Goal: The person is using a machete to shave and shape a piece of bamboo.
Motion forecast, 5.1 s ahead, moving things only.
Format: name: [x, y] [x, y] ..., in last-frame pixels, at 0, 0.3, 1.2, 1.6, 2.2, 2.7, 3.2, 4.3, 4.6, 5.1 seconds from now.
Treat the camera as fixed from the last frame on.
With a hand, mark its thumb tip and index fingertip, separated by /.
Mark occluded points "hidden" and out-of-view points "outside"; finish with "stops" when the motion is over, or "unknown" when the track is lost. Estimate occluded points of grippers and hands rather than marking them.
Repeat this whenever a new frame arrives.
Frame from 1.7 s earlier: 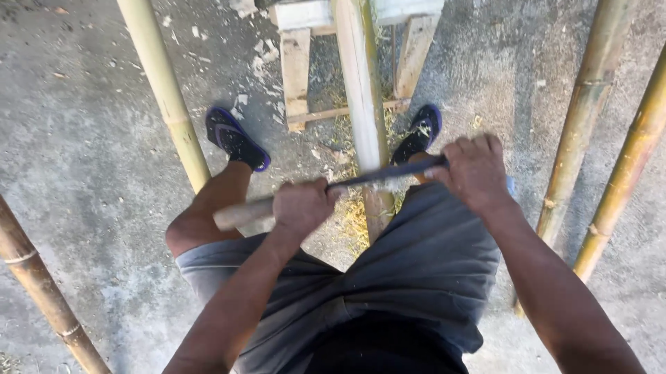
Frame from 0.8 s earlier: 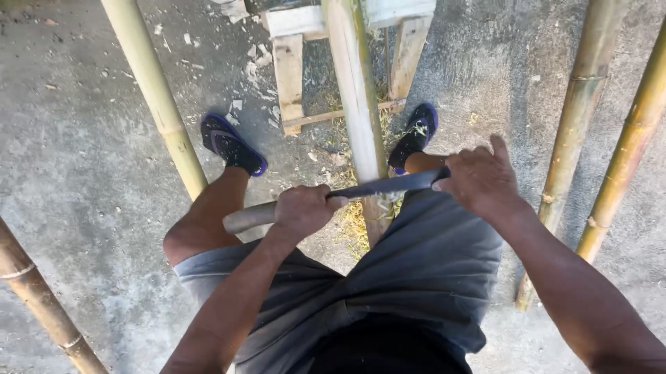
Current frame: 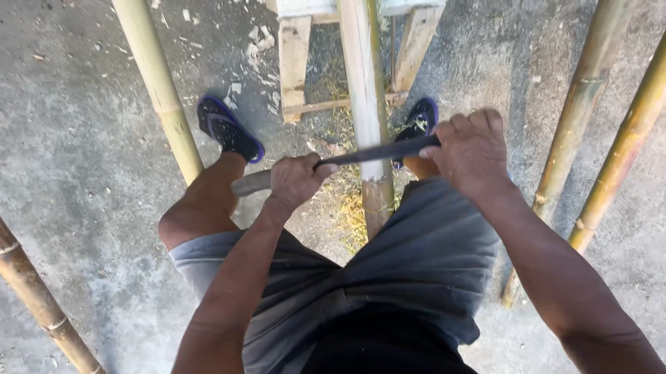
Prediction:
machete with wooden handle: [364, 155] [367, 165] [367, 159] [371, 174] [364, 153] [241, 88] [266, 98] outside outside outside
left hand: [338, 167]/[316, 173] [339, 174]/[319, 176] [339, 176]/[316, 186] [343, 187]/[322, 191] [343, 168]/[319, 173] [269, 133]/[272, 142] [303, 165]/[298, 163] [251, 7]/[244, 1] [256, 3]/outside outside
right hand: [422, 159]/[441, 139] [424, 165]/[443, 149] [425, 157]/[438, 138] [429, 160]/[443, 145] [431, 134]/[437, 115] [333, 77]/[347, 29] outside outside outside outside

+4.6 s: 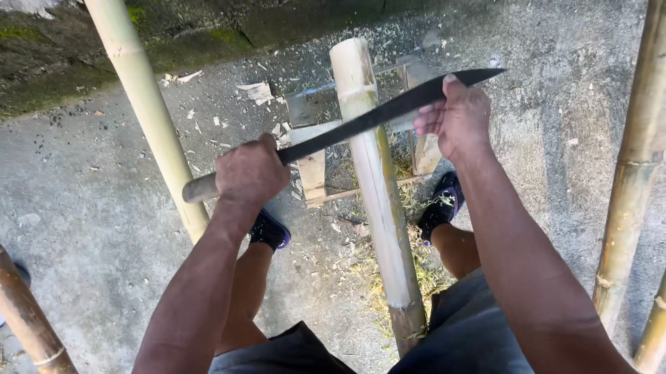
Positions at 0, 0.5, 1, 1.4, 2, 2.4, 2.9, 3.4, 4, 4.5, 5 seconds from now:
machete with wooden handle: [347, 131] [349, 119] [350, 114] [357, 179] [346, 157] [337, 125] [336, 134] [334, 114] [330, 128] [359, 238] [301, 237]
left hand: [276, 161]/[266, 156] [279, 148]/[270, 147] [280, 136]/[269, 139] [290, 194]/[283, 199] [276, 184]/[272, 182] [264, 150]/[265, 144] [272, 146]/[270, 139] [269, 148]/[266, 144] [276, 171]/[266, 164] [296, 276]/[289, 266] [341, 339]/[327, 335]
right hand: [451, 72]/[429, 88] [455, 61]/[431, 77] [454, 61]/[429, 78] [455, 123]/[437, 136] [439, 106]/[418, 122] [438, 68]/[416, 84] [447, 80]/[420, 93] [426, 47]/[404, 62] [404, 59]/[393, 83] [420, 253]/[434, 227] [376, 232]/[419, 193]

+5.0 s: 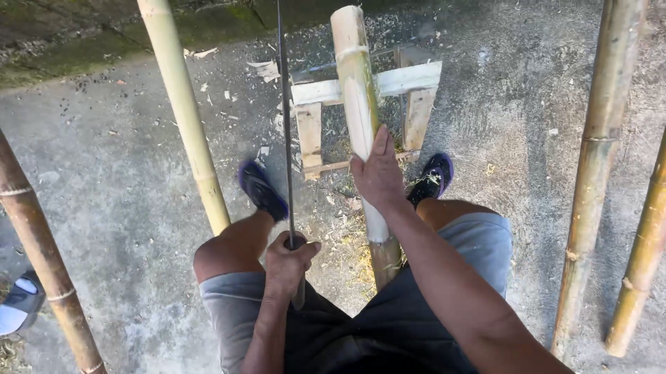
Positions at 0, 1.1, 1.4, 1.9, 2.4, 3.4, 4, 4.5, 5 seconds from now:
machete with wooden handle: [288, 156] [307, 134] [312, 140] [312, 145] [356, 135] [339, 69] [339, 58] [339, 50] [339, 49]
short partly shaved green bamboo piece: [368, 156] [362, 148] [364, 148] [367, 150] [371, 163] [364, 136] stops
left hand: [317, 245]/[306, 244] [330, 211]/[323, 210] [329, 209]/[321, 209] [331, 211]/[322, 218] [350, 210]/[330, 214] [292, 107]/[278, 105] [292, 88]/[277, 88] [294, 76]/[278, 79] [290, 74]/[275, 78]
right hand: [353, 156]/[391, 124] [348, 179]/[355, 171] [346, 179]/[378, 165] [350, 175]/[375, 164] [356, 180]/[375, 166] [412, 15]/[411, 29] [415, 6]/[408, 20] outside/[402, 9] [419, 1]/[407, 11]

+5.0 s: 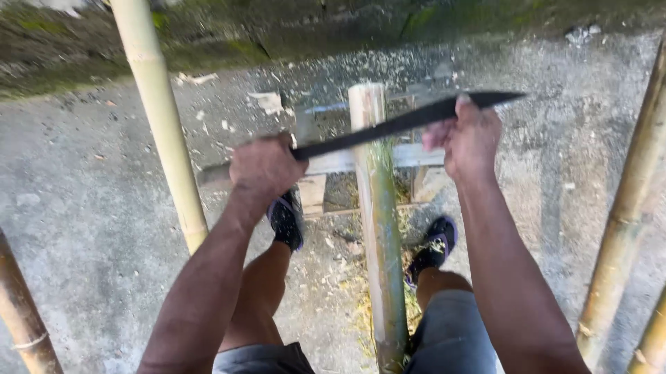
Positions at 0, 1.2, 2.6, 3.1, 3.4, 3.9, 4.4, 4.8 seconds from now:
machete with wooden handle: [362, 135] [367, 116] [361, 125] [367, 100] [362, 119] [367, 105] [366, 113] [369, 118]
left hand: [302, 157]/[284, 156] [312, 139]/[290, 141] [323, 139]/[290, 138] [313, 129]/[296, 128] [323, 141]/[298, 137] [321, 144]/[296, 137] [317, 131]/[295, 134] [322, 143]/[296, 136]
right hand: [465, 94]/[449, 101] [464, 73]/[445, 83] [468, 91]/[450, 99] [470, 60]/[452, 69] [468, 79]/[451, 85] [468, 60]/[457, 73] [468, 70]/[445, 77] [470, 77]/[446, 89]

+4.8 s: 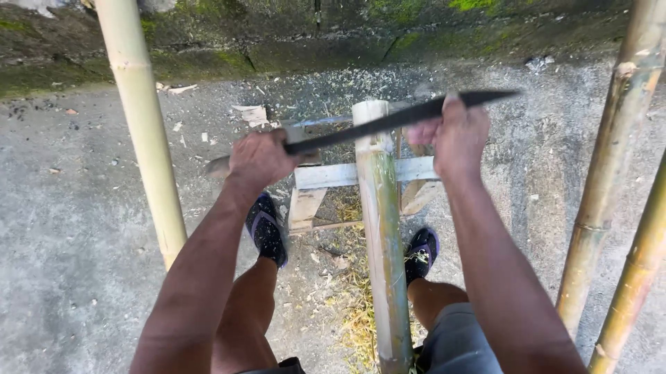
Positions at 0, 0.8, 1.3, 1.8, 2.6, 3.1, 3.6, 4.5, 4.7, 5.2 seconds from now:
machete with wooden handle: [359, 131] [358, 149] [356, 115] [354, 123] [353, 129] [353, 114] [352, 128] [351, 120] [352, 103] [333, 169]
left hand: [312, 155]/[285, 148] [297, 166]/[285, 156] [294, 158]/[282, 151] [293, 138]/[276, 147] [310, 144]/[280, 150] [293, 143]/[275, 139] [319, 155]/[284, 148] [310, 133]/[285, 134] [318, 131]/[288, 136] [315, 265]/[311, 261]
right hand: [453, 93]/[432, 104] [439, 120]/[419, 127] [436, 75]/[418, 89] [448, 86]/[429, 91] [447, 88]/[429, 99] [441, 72]/[433, 78] [453, 98]/[431, 104] [453, 89]/[434, 93] [452, 64]/[443, 70] [353, 261]/[347, 251]

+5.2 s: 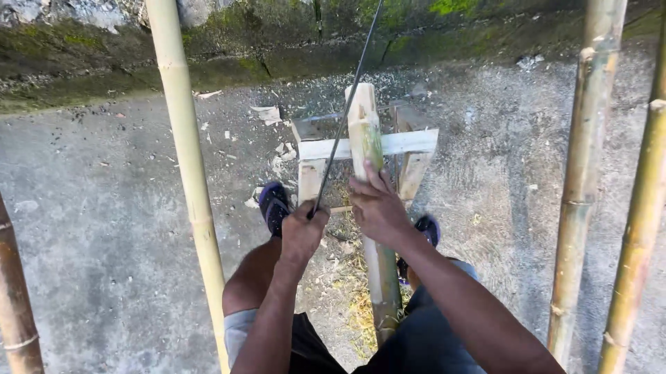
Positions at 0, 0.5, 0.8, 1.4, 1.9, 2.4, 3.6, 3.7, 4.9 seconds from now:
machete with wooden handle: [341, 130] [353, 168] [348, 122] [351, 98] [350, 97] [349, 101] stops
left hand: [325, 213]/[322, 211] [325, 204]/[318, 207] [320, 142]/[305, 154] [333, 114]/[308, 126] [330, 109]/[306, 122] [331, 114]/[308, 124] [329, 112]/[297, 136] [333, 109]/[304, 127] [327, 122]/[302, 130]
right hand: [358, 210]/[353, 203] [418, 140]/[422, 128] [411, 107]/[414, 98] [408, 92]/[421, 72] [404, 90]/[419, 76] [407, 98]/[421, 83] [399, 105]/[411, 95] [401, 105]/[413, 94] [406, 102]/[419, 89]

